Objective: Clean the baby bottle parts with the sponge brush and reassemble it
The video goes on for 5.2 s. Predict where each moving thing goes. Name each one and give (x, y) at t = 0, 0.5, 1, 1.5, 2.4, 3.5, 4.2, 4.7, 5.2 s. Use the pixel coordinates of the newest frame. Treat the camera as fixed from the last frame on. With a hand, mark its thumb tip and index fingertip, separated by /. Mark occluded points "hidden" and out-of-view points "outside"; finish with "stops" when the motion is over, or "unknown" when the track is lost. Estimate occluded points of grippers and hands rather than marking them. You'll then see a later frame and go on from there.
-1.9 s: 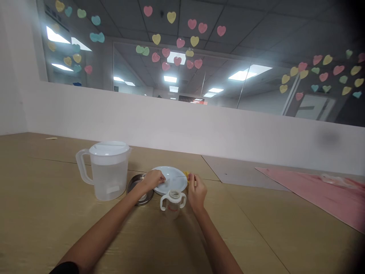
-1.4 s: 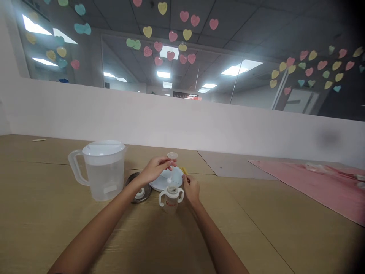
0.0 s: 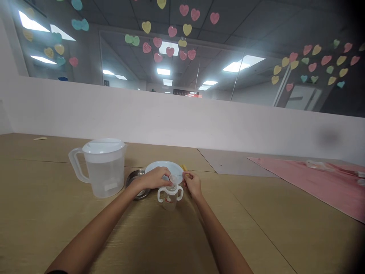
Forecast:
clear baby bottle with white handles: (170, 198) (170, 198) (170, 198) (170, 198) (170, 198) (170, 198) (163, 197) stops
white screw collar with nipple: (140, 190) (140, 190) (139, 190) (172, 177) (173, 179) (178, 179) (174, 180) (169, 184) (167, 185)
translucent funnel-topped straw insert: (173, 180) (171, 186) (171, 186) (171, 186) (171, 186) (171, 186) (167, 185) hidden hidden
thin wire straw brush: (179, 174) (174, 173) (161, 174) stops
left hand: (175, 184)/(172, 183) (164, 176)/(165, 176) (141, 188)/(142, 183) (163, 171)/(165, 173) (170, 172)/(169, 172) (158, 182)/(160, 179) (168, 200)/(164, 180) stops
right hand: (183, 173)/(183, 173) (185, 171)/(186, 170) (186, 170)/(188, 167) (169, 179)/(174, 165) (170, 181)/(176, 168) (175, 177)/(179, 173) (174, 178)/(174, 174) (167, 184)/(169, 178) (174, 180)/(172, 181)

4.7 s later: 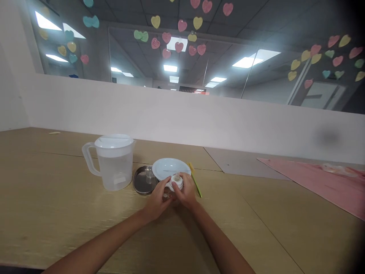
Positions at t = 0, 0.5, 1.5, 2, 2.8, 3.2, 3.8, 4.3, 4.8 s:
right hand: (174, 182)/(176, 176) (182, 178)/(179, 179) (185, 176)/(183, 184) (178, 181)/(177, 191) (182, 182)/(179, 171) (177, 183)/(176, 172) (176, 182)/(174, 174) (172, 183)/(173, 175) (175, 182)/(173, 171)

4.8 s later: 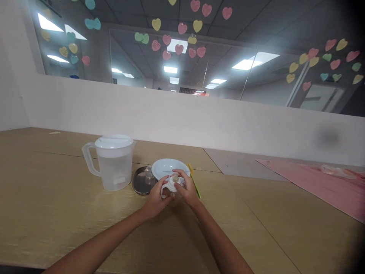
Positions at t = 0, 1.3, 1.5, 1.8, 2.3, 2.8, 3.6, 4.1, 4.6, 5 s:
clear dome bottle cap: (149, 174) (149, 174) (149, 174) (149, 174) (149, 174) (150, 174) (147, 174) (146, 167) (173, 180) (175, 178)
left hand: (175, 195)/(170, 176) (173, 196)/(169, 177) (172, 196)/(169, 178) (171, 195)/(168, 177) (171, 194)/(169, 177) (154, 175)/(152, 166) (149, 175)/(149, 166) (147, 169)/(145, 158) (167, 192)/(167, 180) (170, 191)/(167, 172)

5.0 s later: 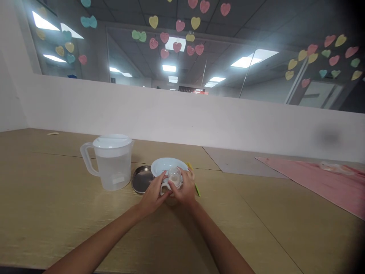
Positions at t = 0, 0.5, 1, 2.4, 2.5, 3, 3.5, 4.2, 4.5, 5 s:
left hand: (170, 191)/(166, 171) (170, 191)/(171, 177) (170, 191)/(171, 178) (170, 191)/(171, 179) (170, 191)/(171, 177) stops

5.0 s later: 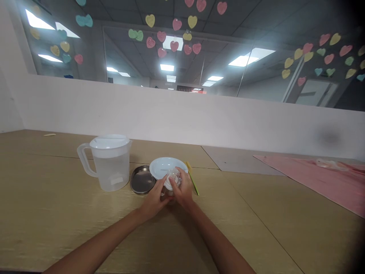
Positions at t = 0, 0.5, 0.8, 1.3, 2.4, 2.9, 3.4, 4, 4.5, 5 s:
clear dome bottle cap: (175, 177) (174, 177) (173, 177) (177, 170) (178, 170) (176, 170) (173, 170) (163, 171) stops
right hand: (172, 177)/(175, 167) (172, 177)/(175, 167) (171, 178)/(174, 166) (176, 173)/(181, 161) (182, 173)/(182, 159) (180, 174)/(177, 164) (180, 172)/(176, 167) (182, 170)/(176, 168) (166, 182)/(170, 177) (171, 183)/(170, 172)

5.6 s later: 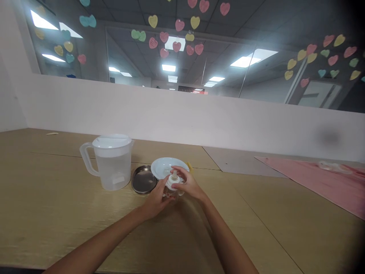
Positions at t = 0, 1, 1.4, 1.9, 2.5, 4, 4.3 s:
white screw collar with nipple: (174, 180) (176, 178) (182, 169) (197, 160) (191, 166) (183, 172) (183, 172)
right hand: (173, 183)/(172, 167) (174, 186)/(173, 169) (180, 177)/(180, 164) (195, 165)/(198, 156) (187, 167)/(191, 161) (181, 175)/(179, 166) (181, 175)/(180, 167)

